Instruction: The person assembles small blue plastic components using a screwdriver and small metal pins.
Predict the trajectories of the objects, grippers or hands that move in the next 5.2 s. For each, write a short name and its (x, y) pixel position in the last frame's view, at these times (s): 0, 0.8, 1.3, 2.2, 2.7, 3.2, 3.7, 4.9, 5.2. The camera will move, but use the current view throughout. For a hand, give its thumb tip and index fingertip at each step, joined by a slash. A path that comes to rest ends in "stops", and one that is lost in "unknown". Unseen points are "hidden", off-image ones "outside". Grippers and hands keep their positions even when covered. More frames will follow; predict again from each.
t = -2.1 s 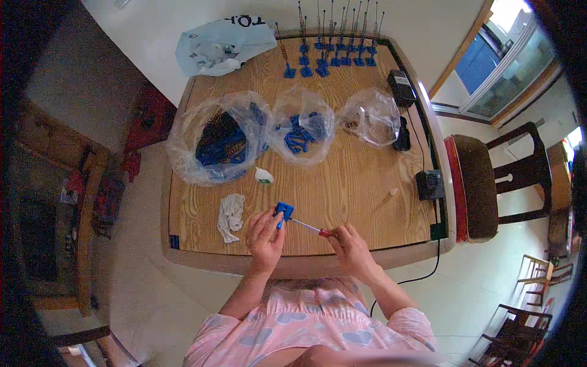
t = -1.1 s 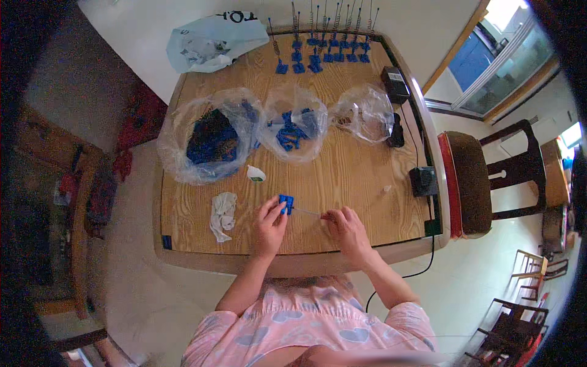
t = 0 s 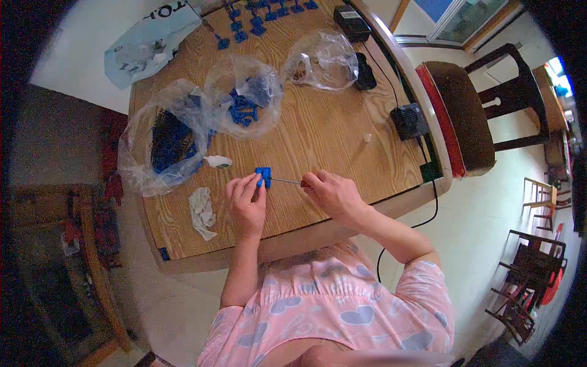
red-handled screwdriver: (302, 183) (303, 180) (301, 178) (298, 181) (296, 181) (295, 183) (294, 176) (289, 170) (308, 162)
right hand: (307, 189)/(308, 182) (307, 187)/(311, 177) (311, 185)/(311, 177) (309, 190)/(305, 179) (306, 193)/(307, 181) (302, 189)/(310, 180) (303, 183)/(309, 172) (296, 174)/(298, 164) (317, 168)/(315, 158)

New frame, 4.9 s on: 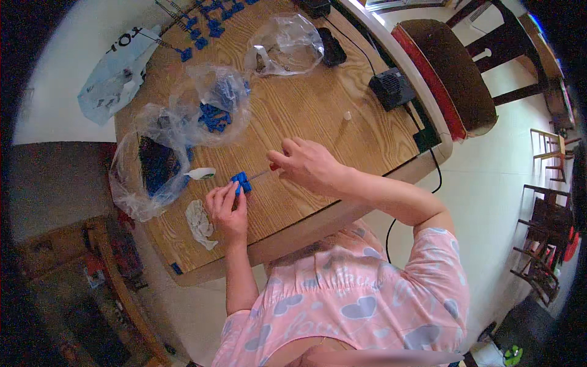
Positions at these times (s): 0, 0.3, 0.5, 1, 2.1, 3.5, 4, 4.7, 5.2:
red-handled screwdriver: (271, 168) (291, 155) (290, 152) (295, 150) stops
small blue plastic assembly: (241, 183) (241, 182) (243, 181) (258, 189) (260, 207) (263, 202) (268, 198) (258, 190) (258, 186)
left hand: (239, 192)/(236, 183) (241, 191)/(237, 183) (244, 191)/(240, 182) (256, 199)/(253, 190) (256, 215)/(256, 208) (258, 214)/(255, 208) (268, 189)/(265, 180) (246, 193)/(241, 188) (249, 192)/(245, 185)
right hand: (279, 171)/(280, 160) (301, 159)/(297, 149) (295, 160)/(290, 150) (276, 196)/(275, 187) (284, 210)/(281, 203) (282, 212)/(277, 204) (285, 212)/(278, 201) (277, 209)/(278, 199) (274, 201)/(277, 193)

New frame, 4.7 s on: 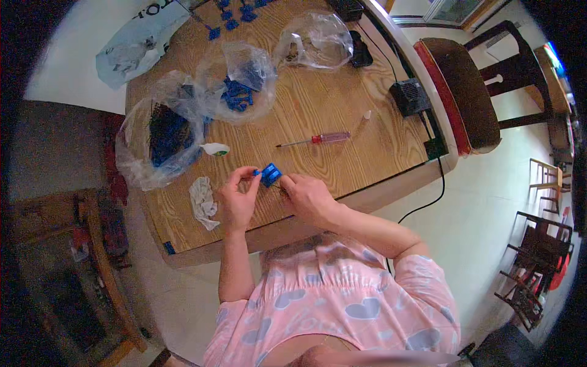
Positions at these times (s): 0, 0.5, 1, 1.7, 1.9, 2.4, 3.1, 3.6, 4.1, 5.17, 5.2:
left hand: (257, 175)/(253, 169) (260, 175)/(258, 167) (261, 174)/(258, 166) (262, 176)/(261, 168) (263, 177)/(262, 169) (263, 178)/(261, 169) (250, 176)/(245, 172) (260, 182)/(257, 175) (266, 185)/(264, 175) (262, 188)/(261, 182) (262, 188)/(261, 181)
right hand: (286, 196)/(288, 186) (284, 187)/(288, 180) (284, 182)/(288, 175) (284, 183)/(286, 174) (285, 185)/(283, 173) (282, 182)/(281, 172) (277, 188)/(276, 175) (277, 186)/(276, 176) (282, 188)/(282, 182) stops

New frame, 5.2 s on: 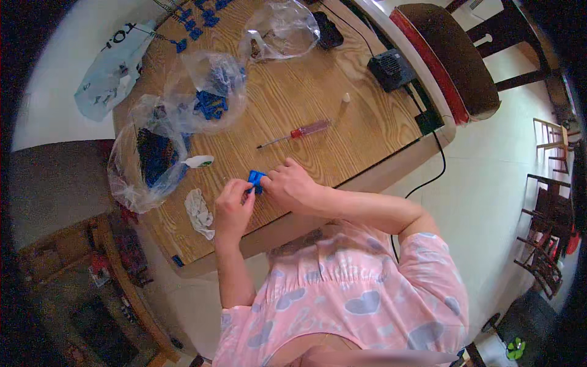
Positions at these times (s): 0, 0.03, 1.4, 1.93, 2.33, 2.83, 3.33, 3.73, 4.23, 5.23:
small blue plastic assembly: (256, 181) (256, 181) (252, 175) (252, 176) (252, 177) (251, 177) (248, 173) (252, 168) stops
left hand: (251, 192)/(249, 186) (251, 192)/(249, 186) (246, 185)/(244, 176) (247, 188)/(246, 178) (247, 188)/(246, 178) (246, 186)/(244, 177) (242, 176)/(239, 170) (245, 169)/(242, 162) (247, 164)/(245, 156) (245, 168)/(244, 161)
right hand: (272, 190)/(270, 184) (272, 190)/(270, 183) (269, 184)/(263, 177) (267, 181)/(262, 173) (267, 182)/(262, 174) (264, 184)/(259, 175) (261, 177)/(258, 171) (260, 172)/(254, 161) (259, 174)/(249, 157) (266, 167)/(266, 160)

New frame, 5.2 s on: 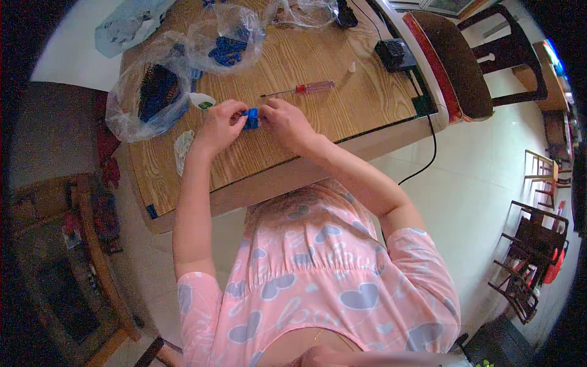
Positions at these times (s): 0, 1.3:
small blue plastic assembly: (250, 118) (235, 126)
left hand: (244, 117)/(244, 110) (225, 126)/(228, 120)
right hand: (263, 121)/(265, 114) (242, 139)/(242, 118)

